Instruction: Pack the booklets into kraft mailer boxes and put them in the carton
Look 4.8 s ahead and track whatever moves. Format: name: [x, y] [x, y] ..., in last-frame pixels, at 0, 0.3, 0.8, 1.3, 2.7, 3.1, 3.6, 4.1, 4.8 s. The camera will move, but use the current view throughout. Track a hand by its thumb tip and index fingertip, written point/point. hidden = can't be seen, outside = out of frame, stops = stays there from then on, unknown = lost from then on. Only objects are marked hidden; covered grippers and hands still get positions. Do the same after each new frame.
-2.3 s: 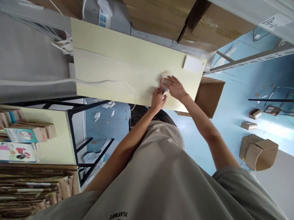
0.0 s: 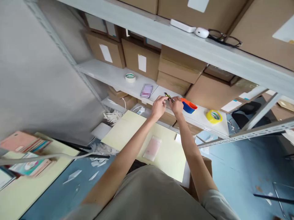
yellow and black utility knife: [170, 98] [170, 98] [170, 134] [157, 153] [152, 143] [150, 147] [147, 154] [142, 162] [170, 125]
left hand: [163, 104]/[169, 99] [150, 110]/[156, 105] [147, 145]/[151, 141] [148, 147]/[152, 141] [148, 145]/[153, 138] [148, 148]/[153, 138] [149, 149]/[153, 138] [151, 147]/[154, 139] [160, 132]/[164, 129]
right hand: [171, 100]/[171, 99] [171, 102]/[171, 100] [167, 138]/[170, 132] [155, 155]/[157, 153] [151, 149]/[153, 143] [149, 153]/[151, 147] [145, 162]/[148, 155] [141, 170]/[142, 164] [169, 132]/[172, 124]

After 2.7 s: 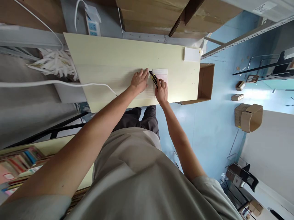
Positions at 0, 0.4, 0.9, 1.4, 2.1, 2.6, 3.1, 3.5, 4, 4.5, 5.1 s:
pink booklet in translucent wrap: [162, 79] [162, 79] [162, 79] [162, 79] [162, 79] [162, 79] [162, 82] [163, 81] [177, 81] [194, 70] [182, 74]
yellow and black utility knife: [154, 79] [155, 85] [155, 94] [156, 105] [200, 32] outside outside stops
left hand: [151, 84]/[151, 71] [153, 87]/[151, 71] [154, 88]/[151, 71] [155, 84]/[151, 72] [171, 58]/[174, 49] outside [158, 88]/[156, 84] [159, 91]/[157, 85] [159, 87]/[151, 81] [184, 69]/[177, 78] [181, 87]/[178, 74]
right hand: [157, 86]/[155, 78] [158, 93]/[156, 84] [159, 102]/[156, 94] [161, 111]/[157, 105] [196, 52]/[201, 27] outside [165, 82]/[165, 80] [165, 85]/[167, 86] [178, 82]/[180, 83] [204, 72]/[198, 75] [188, 68]/[184, 81]

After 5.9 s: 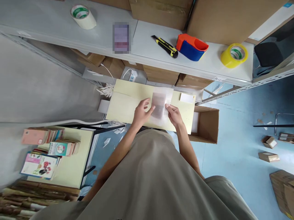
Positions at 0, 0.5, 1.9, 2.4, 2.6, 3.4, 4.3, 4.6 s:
pink booklet in translucent wrap: [160, 105] [142, 106] [123, 93] stops
left hand: [156, 107]/[153, 100] [139, 108]/[140, 105] [109, 105]/[112, 102] [70, 151]/[76, 144] [43, 179]/[51, 169] outside outside outside
right hand: [165, 104]/[163, 109] [151, 106]/[154, 101] [114, 99]/[119, 103] [84, 138]/[95, 138] [64, 164]/[78, 159] outside outside outside

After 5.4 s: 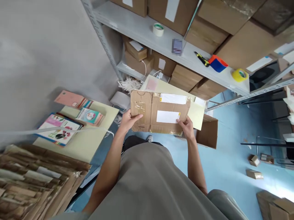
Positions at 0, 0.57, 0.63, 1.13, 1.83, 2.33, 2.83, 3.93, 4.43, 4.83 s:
kraft mailer box with white labels: [159, 112] [174, 101] [174, 101] [180, 95] [180, 94] [184, 96] [187, 92] [185, 95] [185, 95] [189, 91]
left hand: [143, 115]/[139, 109] [163, 96]/[161, 94] [164, 95]/[163, 93] [170, 90]/[172, 88] [173, 89]/[169, 92] [178, 92]/[173, 93] [179, 91]/[176, 92] [175, 94]/[176, 92] [175, 94]/[177, 93] [182, 86]/[183, 86]
right hand: [177, 119]/[178, 116] [188, 109]/[188, 110] [188, 108]/[189, 109] [186, 102]/[186, 102] [192, 95]/[187, 97] [193, 97]/[191, 101] [196, 99]/[195, 99] [194, 98]/[192, 100] [194, 99]/[193, 101] [199, 94]/[197, 95]

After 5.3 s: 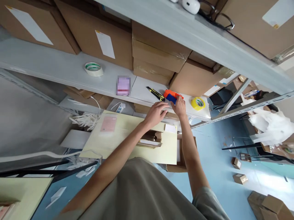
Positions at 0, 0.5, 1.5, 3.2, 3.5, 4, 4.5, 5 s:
kraft mailer box with white labels: [151, 139] [151, 139] [125, 134] [144, 136] [140, 135] [142, 136] [145, 137] [148, 139]
orange and blue tape dispenser: [172, 97] [169, 108] [135, 136] [138, 132] [139, 133] [136, 134] [139, 136] [149, 140]
left hand: [166, 110]/[170, 107] [151, 124]/[152, 121] [122, 125]/[129, 128] [138, 136]/[137, 135] [137, 141]/[135, 132] [143, 144]/[145, 128] [144, 145]/[145, 137] [142, 146]/[145, 137]
right hand: [171, 101]/[174, 96] [169, 114]/[169, 113] [135, 143]/[140, 138] [136, 134]/[145, 134] [137, 135]/[146, 135] [134, 136]/[144, 135] [135, 138]/[146, 138] [146, 141]/[156, 142]

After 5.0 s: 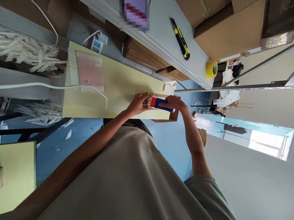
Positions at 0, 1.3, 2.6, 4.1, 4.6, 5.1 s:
kraft mailer box with white labels: [151, 101] [149, 100] [149, 100] [166, 97] [166, 97] [158, 83]
orange and blue tape dispenser: [162, 105] [179, 104] [174, 105] [187, 80] [193, 54] [194, 56]
left hand: [148, 108]/[150, 99] [141, 98]/[140, 98] [144, 97]/[142, 97] [177, 86]/[175, 77] [185, 81]/[187, 74] [147, 87]/[141, 83]
right hand: [158, 105]/[166, 106] [183, 107]/[186, 108] [179, 107]/[179, 106] [191, 90]/[191, 86] [198, 67]/[201, 58] [165, 87]/[162, 85]

